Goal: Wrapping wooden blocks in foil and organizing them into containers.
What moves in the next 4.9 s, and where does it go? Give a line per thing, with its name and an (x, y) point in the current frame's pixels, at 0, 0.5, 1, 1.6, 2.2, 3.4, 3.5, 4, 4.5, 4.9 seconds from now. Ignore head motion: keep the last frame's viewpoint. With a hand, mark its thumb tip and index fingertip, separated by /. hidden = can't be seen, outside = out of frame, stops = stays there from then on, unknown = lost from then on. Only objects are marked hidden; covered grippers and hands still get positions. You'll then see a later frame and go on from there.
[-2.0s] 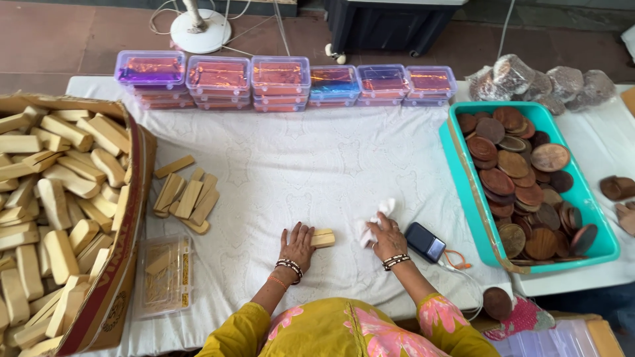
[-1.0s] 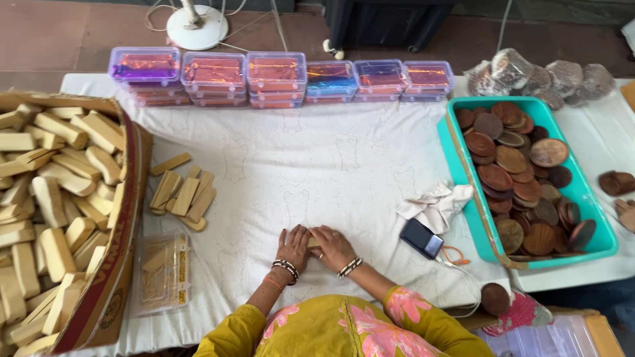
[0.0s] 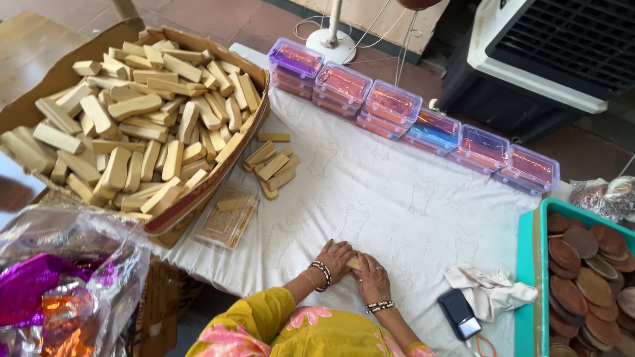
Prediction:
small stack of wooden blocks: (353, 262) (348, 258) (349, 259) (350, 257) (351, 259) (347, 243) (338, 251) stops
large orange and silver foil sheet: (67, 322) (67, 322) (67, 322) (56, 312) (41, 300) (317, 241) (323, 243) (328, 266) (332, 259) (332, 257)
purple foil sheet: (35, 283) (35, 283) (35, 283) (35, 283) outside outside stops
small orange and silver foil scrap: hidden hidden hidden hidden hidden (276, 230) (276, 230) (269, 243) outside (232, 343)
left hand: (350, 270)/(354, 250) (317, 270)/(317, 245) (123, 254)/(78, 251) (67, 307)/(47, 303) (9, 316)/outside (346, 276)/(345, 272) (348, 284)/(348, 278) (268, 248)/(264, 248) outside (235, 350)/(228, 350)
right hand: (356, 273)/(360, 250) (356, 269)/(359, 250) (358, 268)/(359, 250) (358, 269)/(360, 249) (360, 270)/(362, 250) (357, 253)/(359, 235) (348, 259)/(346, 240) stops

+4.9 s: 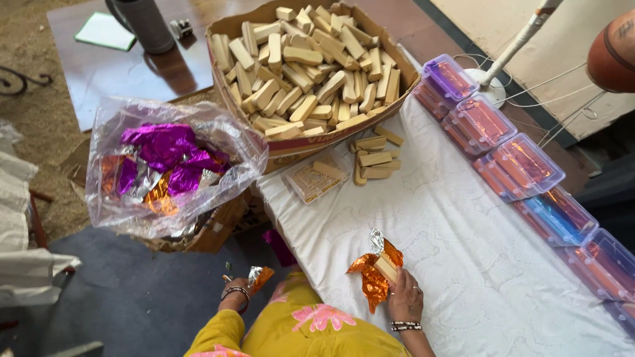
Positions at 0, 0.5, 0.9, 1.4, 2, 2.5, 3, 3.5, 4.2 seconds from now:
large orange and silver foil sheet: (375, 272) (377, 264) (373, 264) (373, 259) (380, 256) (380, 258) (376, 260) (373, 260) (374, 270)
small orange and silver foil scrap: (259, 278) (249, 285) (255, 293) (247, 302) (220, 325) (234, 299) (240, 277) (245, 265) (257, 216)
left hand: (256, 285)/(251, 283) (243, 296)/(240, 293) (247, 303)/(243, 298) (240, 313)/(235, 311) (217, 339)/(213, 343) (230, 312)/(229, 313) (234, 289)/(232, 288) (239, 277)/(236, 276) (253, 230)/(247, 228)

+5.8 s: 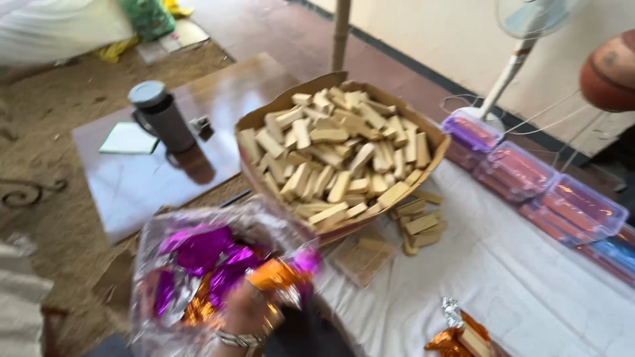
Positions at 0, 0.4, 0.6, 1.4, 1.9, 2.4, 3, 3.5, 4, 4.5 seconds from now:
small stack of wooden blocks: hidden (475, 346) (466, 333) (448, 328) (488, 340) outside (497, 343) outside outside outside
large orange and silver foil sheet: hidden (459, 349) (451, 339) (429, 334) (432, 330) (400, 340) (419, 318) (393, 346) (470, 285) (476, 301)
purple foil sheet: (304, 262) (206, 237) (193, 231) hidden hidden hidden hidden hidden hidden hidden
small orange and silver foil scrap: (275, 278) (242, 244) (235, 246) hidden hidden hidden hidden hidden hidden hidden
left hand: (266, 284)/(270, 273) (227, 261)/(236, 241) (229, 264)/(225, 237) (266, 226)/(262, 216) (427, 323)/(429, 280) (393, 325)/(399, 299) (416, 288)/(413, 272) (389, 318)/(393, 292) (455, 267)/(450, 224) (464, 346)/(480, 341)

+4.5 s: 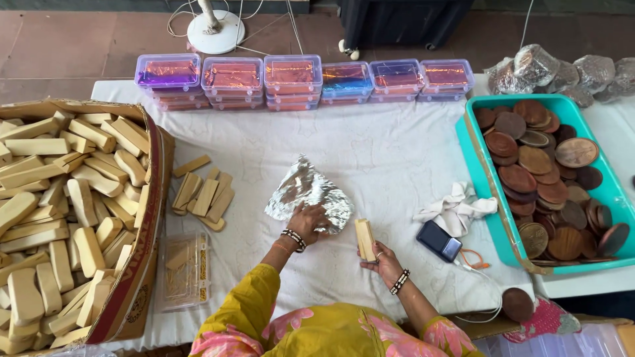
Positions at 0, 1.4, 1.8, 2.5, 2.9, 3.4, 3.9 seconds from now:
small stack of wooden blocks: (365, 240) (366, 240) (366, 240) (341, 187) (338, 192) (325, 196) (321, 209)
large orange and silver foil sheet: (309, 196) (313, 213) (315, 205) (320, 194) (320, 196) (318, 195) (317, 201)
left hand: (325, 234)/(331, 220) (328, 238)/(327, 211) (335, 226)/(333, 199) (340, 223)/(338, 207) (331, 228)/(323, 201) (339, 234)/(331, 207) (332, 230)/(329, 222)
right hand: (375, 242)/(363, 241) (377, 241)/(365, 240) (377, 241)/(365, 241) (346, 197)/(350, 187) (344, 202)/(346, 192) (331, 204)/(333, 193) (327, 214)/(324, 200)

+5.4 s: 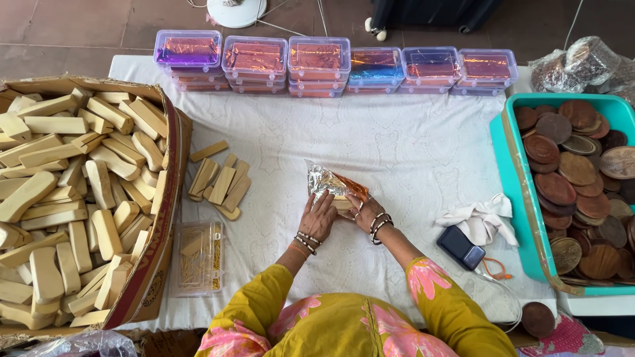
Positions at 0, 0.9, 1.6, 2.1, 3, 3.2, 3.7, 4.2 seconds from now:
small stack of wooden blocks: (340, 203) (338, 194) (341, 197) (340, 193) (342, 190) (340, 191) (334, 193) (335, 202)
left hand: (334, 215)/(334, 210) (334, 194)/(336, 189) (332, 201)/(336, 187) (326, 203)/(334, 182) (328, 201)/(333, 177) (327, 201)/(332, 176) (328, 205)/(326, 186) (331, 216)/(330, 197)
right hand: (352, 210)/(347, 193) (347, 196)/(345, 188) (344, 190)/(347, 188) (351, 183)/(354, 184) (368, 191)/(365, 192) (361, 190)/(359, 191) (345, 205)/(341, 185) (350, 213)/(344, 197)

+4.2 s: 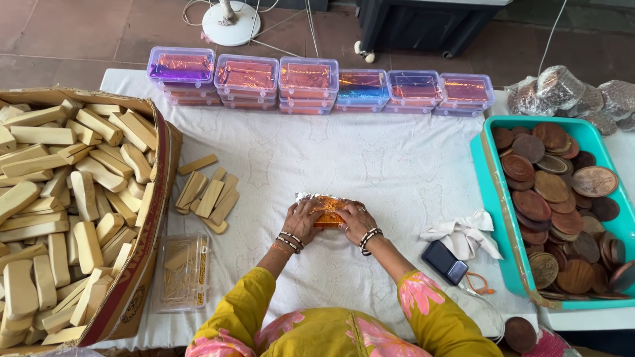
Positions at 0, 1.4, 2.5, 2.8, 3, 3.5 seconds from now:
left hand: (322, 228)/(322, 209) (320, 212)/(320, 198) (316, 212)/(317, 204) (316, 200)/(316, 197) (317, 199)/(320, 191) (317, 211)/(323, 198)
right hand: (342, 226)/(336, 209) (334, 211)/(336, 199) (342, 215)/(340, 208) (343, 204)/(342, 203) (343, 201)/(344, 200) (345, 202)/(344, 197)

